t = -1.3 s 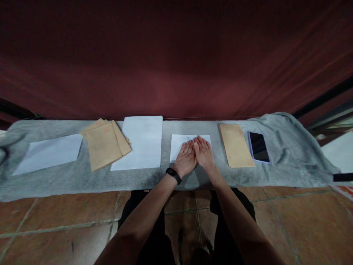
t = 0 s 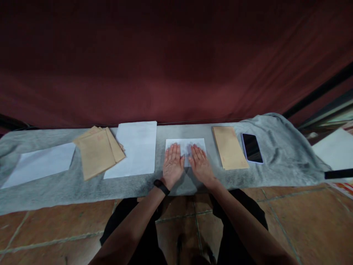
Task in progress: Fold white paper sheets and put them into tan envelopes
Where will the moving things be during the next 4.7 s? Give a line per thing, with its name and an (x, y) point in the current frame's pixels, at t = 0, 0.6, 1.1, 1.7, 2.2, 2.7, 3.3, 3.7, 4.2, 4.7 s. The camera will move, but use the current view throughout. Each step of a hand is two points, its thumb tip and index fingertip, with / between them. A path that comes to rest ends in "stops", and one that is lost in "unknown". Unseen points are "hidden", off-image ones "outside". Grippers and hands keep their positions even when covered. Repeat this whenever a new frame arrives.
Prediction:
folded white paper sheet: (185, 152) (186, 152) (186, 152) (186, 152) (185, 152) (186, 152) (198, 139) (188, 152) (186, 155) (186, 155)
left hand: (182, 158)/(179, 146) (179, 161)/(173, 150) (189, 153)/(189, 143) (180, 149)/(177, 140) (179, 153)/(173, 143) (173, 149)/(164, 140) (176, 145)/(174, 138) (181, 154)/(181, 152) (177, 158)/(178, 154) (199, 155)/(199, 147)
right hand: (191, 158)/(192, 147) (195, 162)/(198, 150) (189, 152)/(189, 143) (190, 149)/(195, 140) (192, 154)/(197, 143) (183, 165)/(185, 151) (207, 143)/(199, 140) (198, 149)/(198, 146) (187, 161)/(187, 151) (190, 165)/(187, 152)

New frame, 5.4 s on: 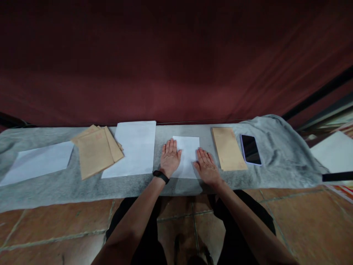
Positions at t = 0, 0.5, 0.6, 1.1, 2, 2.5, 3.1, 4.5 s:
folded white paper sheet: (185, 156) (185, 156) (185, 156) (186, 156) (186, 157) (186, 156) (185, 155) (188, 140)
left hand: (180, 151)/(175, 141) (193, 158)/(196, 152) (194, 158)/(198, 151) (198, 152)/(202, 144) (192, 179)/(196, 166) (189, 159)/(192, 151) (182, 153)/(181, 144) (176, 154)/(175, 154)
right hand: (195, 163)/(197, 151) (188, 178)/(187, 167) (187, 181)/(185, 170) (193, 173)/(186, 170) (196, 161)/(192, 154) (193, 164)/(194, 152) (191, 181)/(189, 165) (204, 154)/(202, 154)

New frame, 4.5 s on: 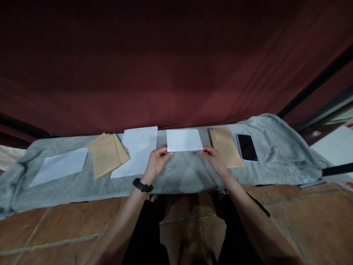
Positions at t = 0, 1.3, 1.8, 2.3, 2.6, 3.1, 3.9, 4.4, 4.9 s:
folded white paper sheet: (184, 141) (187, 157) stops
left hand: (174, 153)/(173, 154) (174, 161)/(174, 158) (174, 161)/(172, 156) (189, 169)/(191, 155) (185, 163)/(184, 151) (181, 162)/(177, 150) (193, 169)/(198, 161) (198, 160)/(202, 152) (198, 162)/(202, 154)
right hand: (199, 152)/(198, 153) (198, 160)/(200, 162) (198, 160)/(201, 159) (183, 164)/(182, 153) (188, 162)/(190, 151) (197, 158)/(198, 148) (202, 166)/(197, 168) stops

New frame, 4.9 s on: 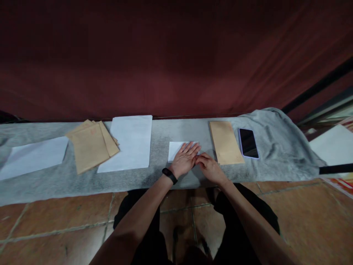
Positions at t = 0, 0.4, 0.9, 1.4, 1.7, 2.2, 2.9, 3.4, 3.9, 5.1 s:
left hand: (197, 158)/(201, 149) (196, 168)/(200, 157) (193, 172)/(197, 160) (184, 166)/(181, 153) (180, 164)/(175, 149) (191, 161)/(193, 152) (196, 154)/(200, 146) (182, 152)/(179, 141) (196, 165)/(192, 150) (175, 160)/(173, 149)
right hand: (201, 163)/(195, 166) (201, 162)/(197, 164) (187, 162)/(187, 150) (190, 160)/(193, 147) (191, 159)/(196, 147) (194, 158)/(196, 147) (195, 166)/(193, 156) (200, 159)/(197, 153) (199, 150)/(197, 151) (201, 150)/(201, 143)

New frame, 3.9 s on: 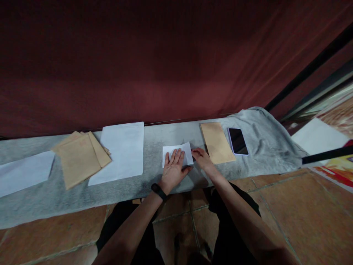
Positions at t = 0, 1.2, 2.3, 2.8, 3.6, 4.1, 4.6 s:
left hand: (191, 167)/(185, 153) (169, 164)/(167, 154) (187, 162)/(180, 150) (182, 161)/(177, 150) (178, 162)/(176, 151) (178, 160)/(174, 149) (188, 181)/(188, 170)
right hand: (192, 153)/(190, 153) (194, 152)/(194, 145) (185, 163)/(184, 151) (192, 160)/(193, 149) (182, 162)/(184, 150) (185, 162)/(189, 149) (172, 167)/(167, 163)

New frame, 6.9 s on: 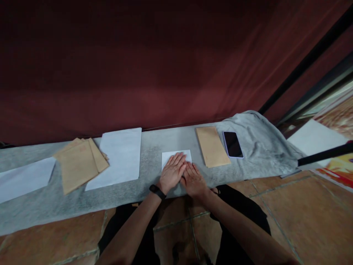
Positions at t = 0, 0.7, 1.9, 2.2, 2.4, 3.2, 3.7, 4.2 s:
left hand: (185, 166)/(186, 156) (174, 172)/(172, 160) (190, 164)/(191, 154) (184, 173)/(183, 160) (174, 168)/(172, 157) (169, 171)/(173, 167) (165, 161)/(164, 159) (163, 164)/(164, 156)
right hand: (181, 178)/(182, 166) (187, 179)/(190, 165) (189, 182)/(185, 172) (192, 182)/(186, 171) (191, 180)/(186, 168) (187, 170)/(182, 162) (190, 156)/(189, 158) (192, 160)/(191, 159)

